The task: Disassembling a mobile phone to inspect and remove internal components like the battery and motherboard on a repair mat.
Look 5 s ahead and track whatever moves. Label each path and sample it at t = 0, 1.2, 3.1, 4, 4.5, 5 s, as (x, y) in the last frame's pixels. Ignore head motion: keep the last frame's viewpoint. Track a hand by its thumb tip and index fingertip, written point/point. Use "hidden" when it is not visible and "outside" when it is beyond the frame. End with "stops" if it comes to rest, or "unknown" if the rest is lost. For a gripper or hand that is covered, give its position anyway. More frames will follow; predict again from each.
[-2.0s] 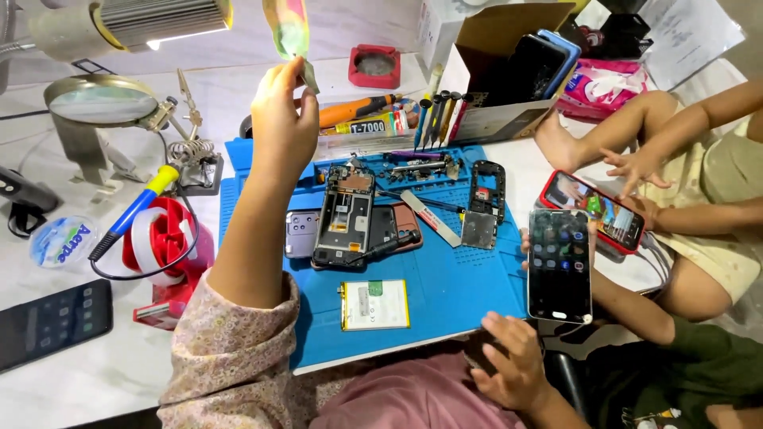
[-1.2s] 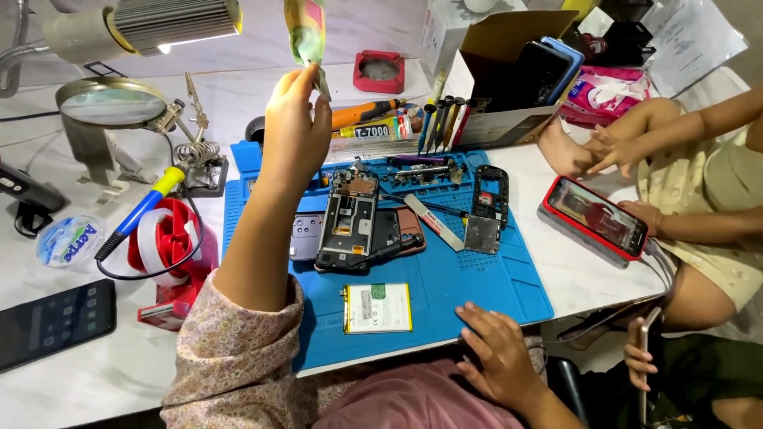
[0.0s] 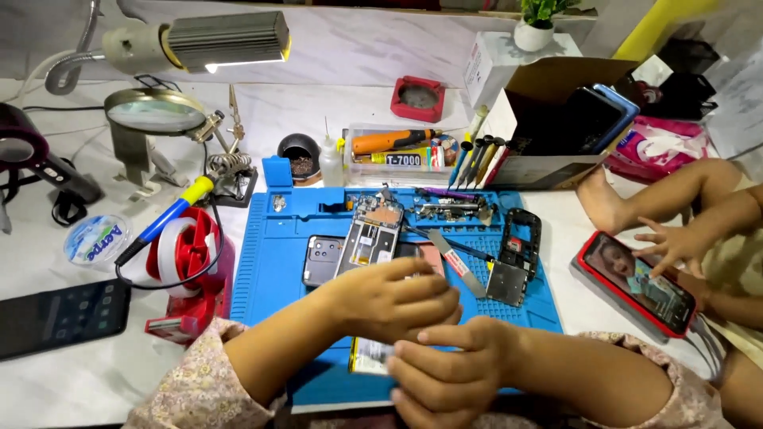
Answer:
left hand: (448, 305)/(460, 304) (414, 339)/(406, 341) (500, 403)/(515, 406) (434, 387)/(444, 378) (431, 408)/(445, 409) (393, 250)/(373, 254)
right hand: (397, 393)/(396, 396) (382, 349)/(374, 351) (402, 375)/(412, 369) unknown

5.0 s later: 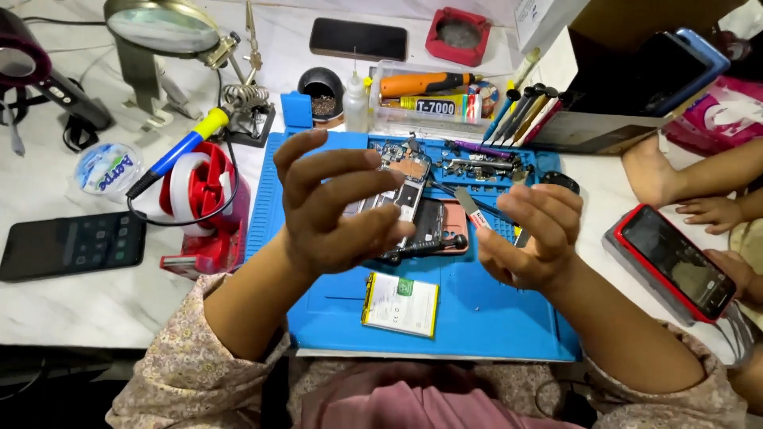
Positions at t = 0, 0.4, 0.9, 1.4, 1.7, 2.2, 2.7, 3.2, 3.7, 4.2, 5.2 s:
opened phone with exposed motherboard: (399, 197) (390, 212) (390, 213) (403, 200) (415, 204) (417, 206) (409, 204) (381, 180) (378, 179) (316, 147) (362, 175)
small black screwdriver: (429, 244) (409, 262) (417, 272) (432, 257) (470, 228) (474, 248) (463, 237) (447, 245) (441, 254) (444, 235) (420, 267)
left hand: (419, 215)/(396, 218) (373, 173)/(380, 168) (376, 194)/(376, 155) (382, 179)/(384, 140) (393, 185)/(390, 142) (405, 196)/(399, 150) (404, 229)/(414, 202) (354, 170)/(409, 164) (345, 169)/(401, 159) (298, 152)/(340, 123) (332, 172)/(381, 147)
right hand: (482, 232)/(478, 236) (422, 260)/(423, 244) (421, 257)/(416, 247) (433, 246)/(427, 234) (456, 229)/(457, 229) (445, 241)/(458, 247) (452, 229)/(461, 226) (444, 245)/(436, 225) (435, 254)/(422, 230) (442, 244)/(415, 217) (430, 271)/(415, 251)

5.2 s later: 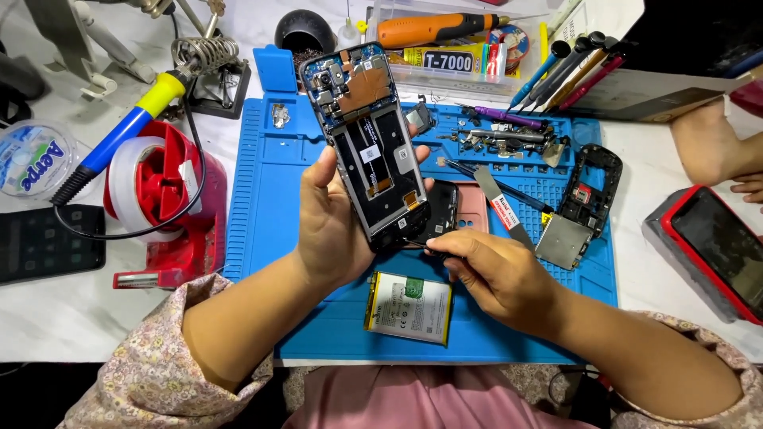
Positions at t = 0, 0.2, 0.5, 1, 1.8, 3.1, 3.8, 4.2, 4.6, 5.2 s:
opened phone with exposed motherboard: (368, 148) (369, 149) (370, 151) (380, 154) (377, 154) (383, 158) (370, 155) (373, 154) (387, 160) (403, 152)
left hand: (329, 150)/(392, 114) (331, 152)/(391, 115) (333, 155)/(393, 119) (352, 172)/(404, 135) (363, 171)/(407, 139) (387, 188)/(404, 140) (371, 171)/(402, 134) (375, 177)/(399, 134) (392, 187)/(406, 136) (408, 193)/(409, 134)
right hand: (450, 268)/(434, 246) (450, 268)/(432, 247) (448, 268)/(430, 247) (453, 277)/(406, 252) (447, 268)/(431, 249) (442, 277)/(406, 247) (452, 270)/(439, 247) (452, 276)/(434, 251) (449, 278)/(430, 255) (436, 267)/(431, 247)

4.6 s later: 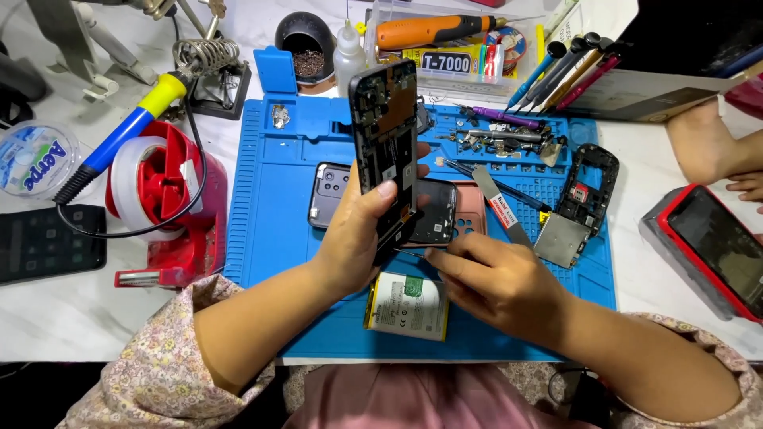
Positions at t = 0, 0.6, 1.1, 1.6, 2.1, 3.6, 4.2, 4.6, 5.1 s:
opened phone with exposed motherboard: (386, 161) (402, 153) (404, 157) (409, 161) (407, 161) (411, 168) (406, 169) (401, 155) (378, 146)
small black screwdriver: (429, 256) (430, 259) (431, 263) (432, 264) (437, 270) (437, 270) (437, 274) (441, 276) (431, 265)
left hand: (392, 188)/(405, 137) (407, 194)/(408, 135) (407, 196)/(405, 136) (407, 197)/(412, 137) (406, 202)/(415, 143) (409, 206)/(421, 147) (405, 206)/(414, 145) (396, 210)/(404, 145) (372, 198)/(388, 136)
right hand: (448, 279)/(430, 256) (435, 268)/(431, 248) (432, 270)/(434, 254) (433, 271)/(429, 254) (436, 277)/(437, 259) (437, 282)/(441, 266) (432, 285)/(438, 270) (431, 288)/(434, 268) (432, 280)/(423, 254)

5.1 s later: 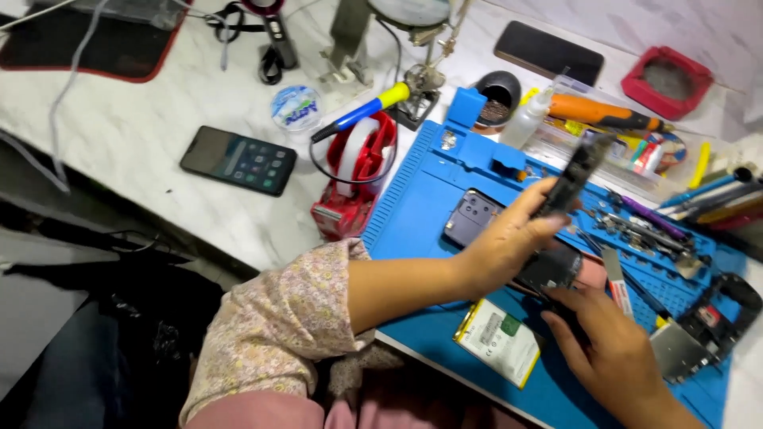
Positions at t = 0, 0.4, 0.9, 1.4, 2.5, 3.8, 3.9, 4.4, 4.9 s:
opened phone with exposed motherboard: (570, 185) (526, 171) (528, 176) (531, 179) (552, 194) (547, 198) (547, 196) (548, 193) (547, 190)
small black screwdriver: (557, 306) (585, 281) (595, 293) (584, 292) (583, 266) (583, 284) (588, 288) (609, 287) (605, 288)
left hand: (554, 222)/(574, 181) (528, 168)/(535, 154) (529, 172)/(539, 160) (534, 175)/(539, 161) (556, 200)/(572, 176) (543, 189)/(579, 197) (545, 190)/(580, 196) (538, 186)/(582, 191) (534, 183)/(581, 186)
right hand: (552, 320)/(553, 293) (593, 291)/(583, 279) (596, 298)/(573, 289) (591, 298)/(566, 286) (594, 293)/(580, 254) (598, 301)/(576, 265) (590, 301)/(578, 268) (603, 296)/(600, 273) (602, 291)/(590, 273)

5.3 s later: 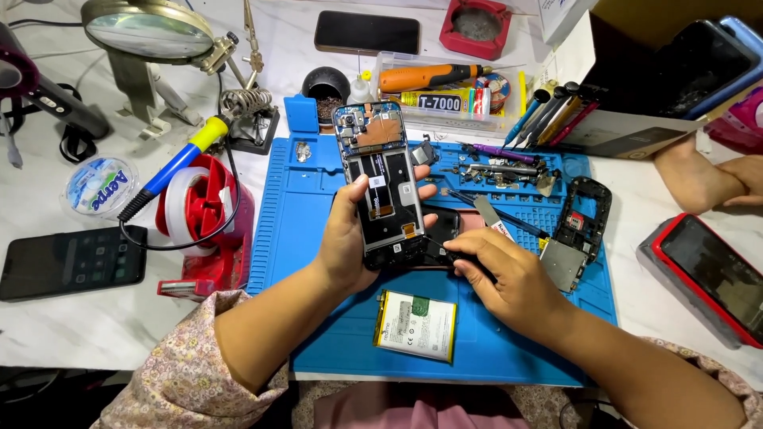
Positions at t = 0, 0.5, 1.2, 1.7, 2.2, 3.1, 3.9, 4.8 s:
opened phone with exposed motherboard: (380, 185) (398, 192) (428, 192) (420, 191) (420, 193) (411, 186) stops
small black screwdriver: (460, 255) (443, 251) hidden hidden (453, 256) stops
left hand: (364, 183)/(411, 168) (398, 197)/(417, 170) (437, 243)/(445, 188) (443, 241)/(433, 173) (447, 245)/(433, 173) (433, 234)/(425, 169) (429, 227)/(426, 170) (433, 236)/(428, 170)
right hand: (461, 260)/(446, 245) (458, 262)/(445, 255) (461, 271)/(445, 250) (462, 257)/(450, 249) (464, 256)/(455, 247) (463, 258)/(460, 249) stops

